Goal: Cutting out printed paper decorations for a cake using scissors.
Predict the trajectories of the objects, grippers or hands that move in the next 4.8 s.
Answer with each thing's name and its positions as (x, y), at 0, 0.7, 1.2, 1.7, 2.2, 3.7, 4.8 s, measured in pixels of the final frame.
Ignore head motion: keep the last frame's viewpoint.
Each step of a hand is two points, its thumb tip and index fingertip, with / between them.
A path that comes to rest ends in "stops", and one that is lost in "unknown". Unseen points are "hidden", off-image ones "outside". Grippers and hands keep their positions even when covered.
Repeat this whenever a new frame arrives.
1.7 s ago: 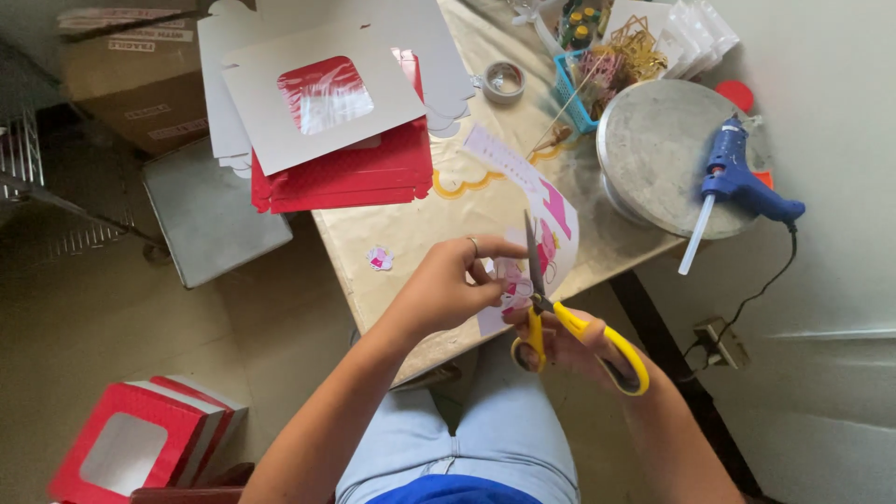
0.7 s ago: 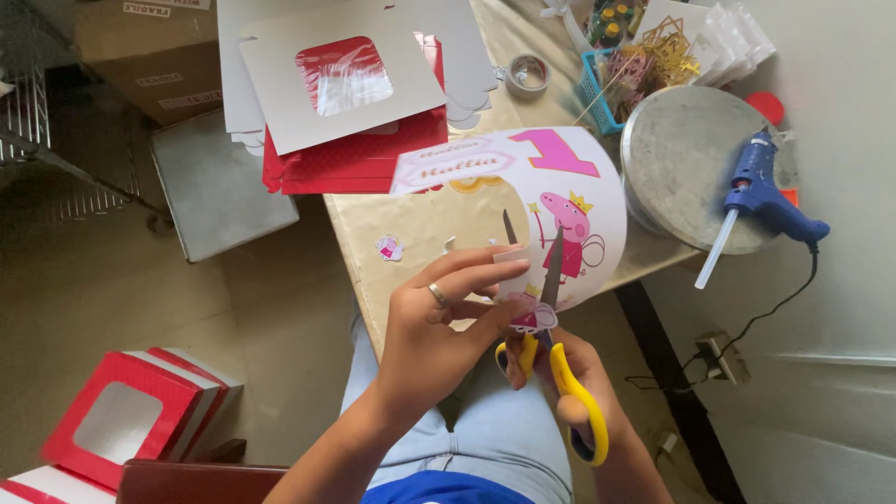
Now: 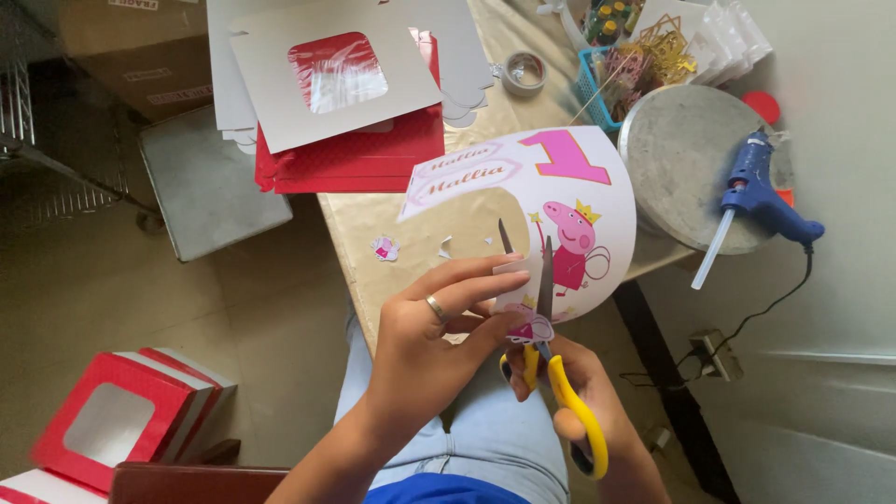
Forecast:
yellow-handled scissors: (542, 347) (456, 380) (464, 352) (450, 370) (456, 349) (464, 346) (519, 397)
printed Peppa Pig paper sheet: (553, 203) (457, 266) (460, 250) (438, 250) (438, 250) (438, 250) (485, 258)
thin wooden stick: (599, 91) (599, 91) (599, 91) (604, 109) (888, 337) hidden hidden
left hand: (509, 321)/(523, 276) (442, 366)/(436, 337) (470, 238)/(468, 219) (538, 170)/(540, 168) (719, 393)/(729, 379) (409, 304)/(388, 294) (481, 370)/(472, 331)
right hand: (579, 432)/(512, 363) (456, 413)/(447, 398) (448, 357)/(451, 348) (440, 374)/(431, 353) (449, 368)/(445, 353) (461, 363)/(452, 352) (568, 457)/(480, 378)

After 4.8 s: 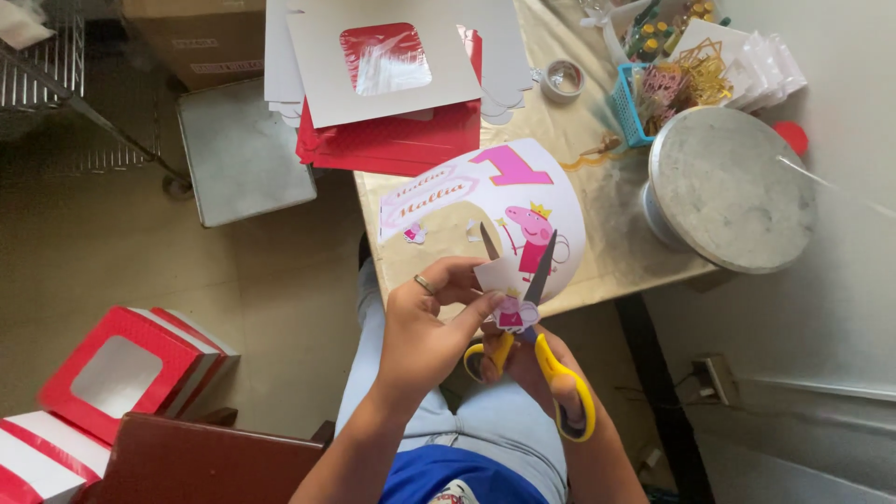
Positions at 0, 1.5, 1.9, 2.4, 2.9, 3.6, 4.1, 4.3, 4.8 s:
yellow-handled scissors: (528, 333) (530, 346) (531, 348) (529, 349) (530, 354) (540, 359) (542, 338) (552, 351) (573, 341)
printed Peppa Pig paper sheet: (511, 203) (492, 189) (480, 187) (465, 185) (465, 192) (480, 191) (537, 168) (548, 151) (581, 165)
left hand: (497, 302)/(492, 268) (498, 303)/(503, 244) (493, 300)/(491, 241) (493, 301)/(489, 247) (495, 317)/(488, 261) (501, 334)/(489, 246) (509, 310)/(530, 221) (517, 308)/(550, 216) (538, 330)/(582, 222)
right hand: (570, 379)/(491, 321) (563, 404)/(496, 358) (560, 406)/(494, 358) (564, 412)/(492, 356) (565, 425)/(490, 356) (562, 426)/(504, 361) (563, 397)/(510, 345) (585, 421)/(519, 347) (610, 419)/(528, 351)

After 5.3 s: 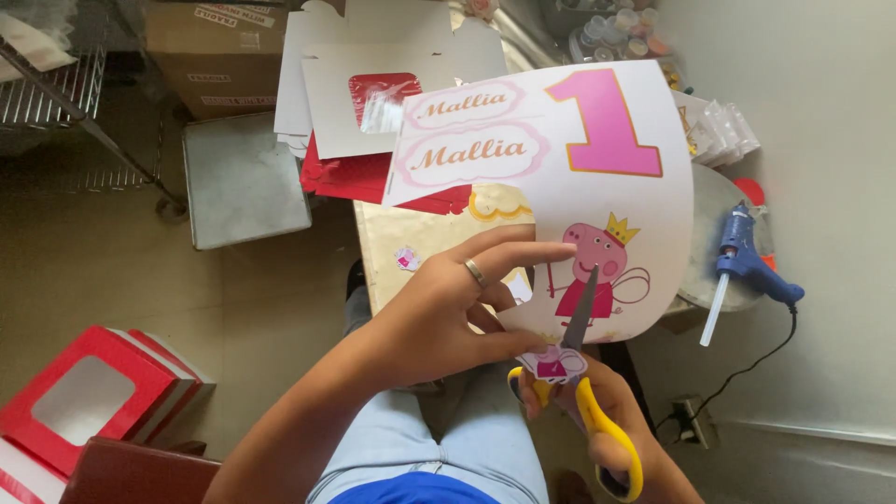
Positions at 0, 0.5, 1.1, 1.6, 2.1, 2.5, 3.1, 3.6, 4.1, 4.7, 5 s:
yellow-handled scissors: (571, 372) (574, 385) (577, 349) (585, 349) (574, 346) (508, 302) (509, 300) (520, 331) (523, 342) (526, 344) (531, 345)
printed Peppa Pig paper sheet: (574, 196) (614, 239) (585, 193) (666, 256) (647, 257) (550, 227) (484, 222) stops
small Peppa Pig cutout: hidden hidden hidden hidden hidden (487, 285) (442, 272) (497, 294) (504, 302) (505, 303) (519, 319)
left hand: (535, 353)/(573, 247) (524, 361)/(594, 275) (570, 337)/(549, 312) (550, 314)/(545, 322) (544, 309)/(534, 316) (490, 269)/(482, 275) (444, 274)/(439, 270) (496, 289)/(490, 286) (499, 298)/(493, 296) (502, 302)/(497, 300) (509, 314)/(494, 316)
right hand: (626, 455)/(523, 356) (635, 481)/(540, 372) (588, 416)/(552, 339) (626, 428)/(553, 347) (612, 420)/(554, 362) (513, 339)/(494, 317) (515, 315)/(490, 315) (522, 392)/(486, 333) (518, 403)/(492, 338) (523, 408)/(496, 342) (524, 411)/(502, 338)

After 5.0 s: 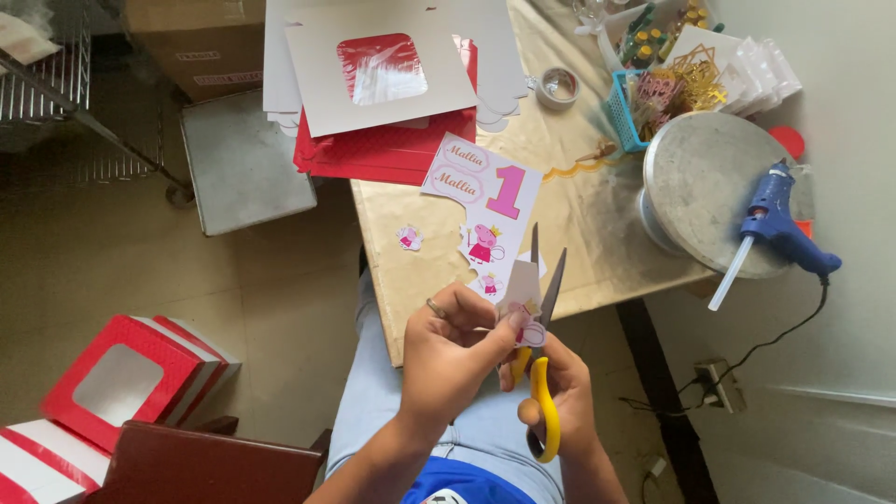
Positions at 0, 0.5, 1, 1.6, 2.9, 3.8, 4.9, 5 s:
yellow-handled scissors: (538, 347) (541, 356) (547, 358) (547, 355) (562, 352) (563, 371) (578, 348) (576, 348)
small Peppa Pig cutout: (522, 323) (520, 329) (518, 338) (536, 344) (524, 356) (527, 364) (549, 326) (549, 325)
left hand: (510, 318)/(495, 320) (512, 318)/(512, 315) (511, 329)/(509, 325) (526, 331)/(520, 342) (519, 340)/(514, 338) (523, 348)/(519, 346) (545, 347)/(540, 329) (546, 340)/(545, 336)
right hand: (530, 423)/(507, 337) (554, 428)/(507, 350) (571, 441)/(511, 364) (545, 442)/(512, 359) (613, 466)/(544, 379) (587, 476)/(524, 376) (579, 439)/(536, 333) (567, 435)/(537, 337)

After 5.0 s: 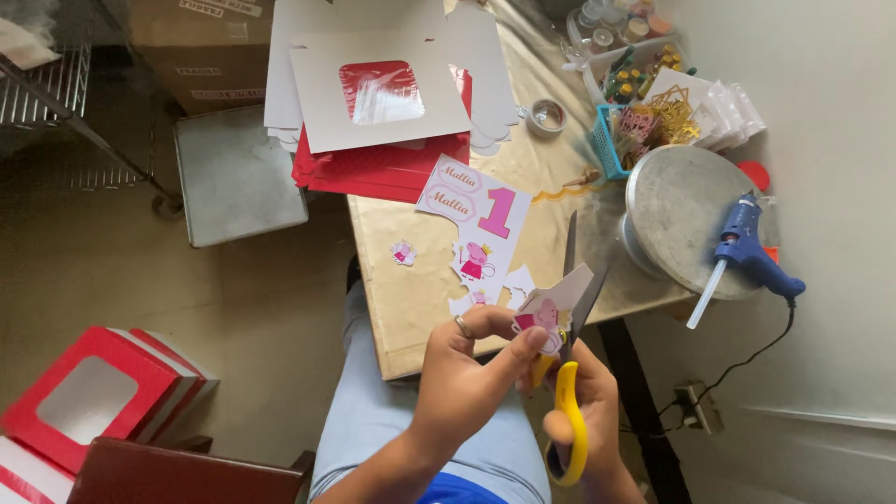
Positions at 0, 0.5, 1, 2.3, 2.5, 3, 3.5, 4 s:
yellow-handled scissors: (567, 349) (568, 355) (570, 358) (556, 360) (557, 357) (560, 361) (561, 370) (563, 369)
small Peppa Pig cutout: (542, 325) (536, 326) (531, 321) (508, 326) (511, 322) (516, 322) (537, 336) (543, 341)
left hand: (540, 339)/(538, 336) (527, 333)/(530, 329) (519, 327)/(515, 321) (508, 326)/(504, 329) (511, 322)/(504, 325) (516, 322)/(505, 325) (523, 341)/(515, 343) (532, 351)/(522, 355)
right hand: (558, 428)/(529, 340) (567, 449)/(539, 350) (587, 448)/(539, 350) (601, 452)/(539, 371) (598, 452)/(539, 368) (602, 460)/(535, 379) (591, 461)/(523, 371) (578, 462)/(523, 357)

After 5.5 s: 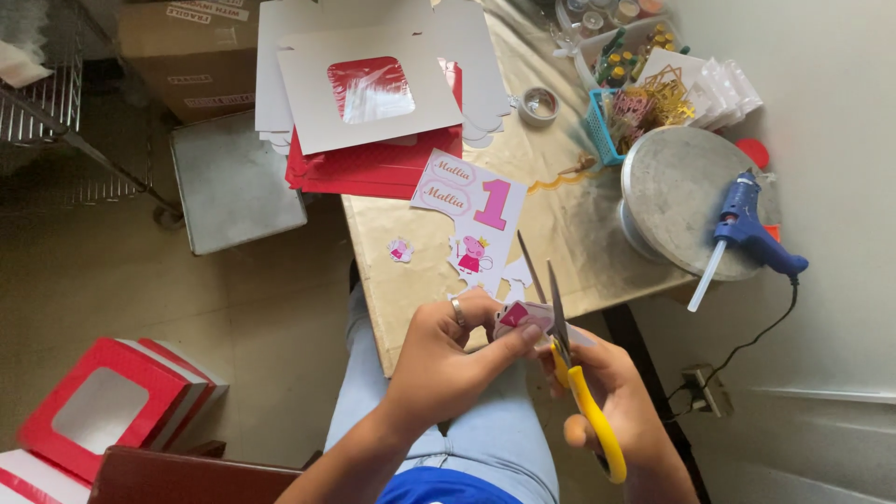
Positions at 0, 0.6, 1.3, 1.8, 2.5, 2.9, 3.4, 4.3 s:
yellow-handled scissors: (566, 356) (563, 356) (559, 357) (553, 354) (537, 309) (531, 253) (510, 219) (559, 302)
printed Peppa Pig paper sheet: (472, 224) (472, 224) (472, 224) (472, 224) (472, 224) (472, 224) (472, 224) (495, 238)
small Peppa Pig cutout: (524, 322) (526, 323) (540, 322) (543, 333) (507, 280) (435, 255) (416, 261) (386, 270)
left hand: (530, 337)/(526, 343) (534, 343)/(533, 349) (535, 320)/(528, 292) (527, 325)/(524, 323) (497, 268)/(500, 265) (431, 245)/(429, 244) (406, 236)/(385, 212) (497, 279)/(465, 228)
right hand: (580, 437)/(543, 350) (559, 453)/(539, 360) (571, 431)/(523, 355) (562, 426)/(516, 359) (547, 361)/(516, 331) (499, 271)/(511, 258) (477, 234)/(519, 223) (534, 307)/(544, 304)

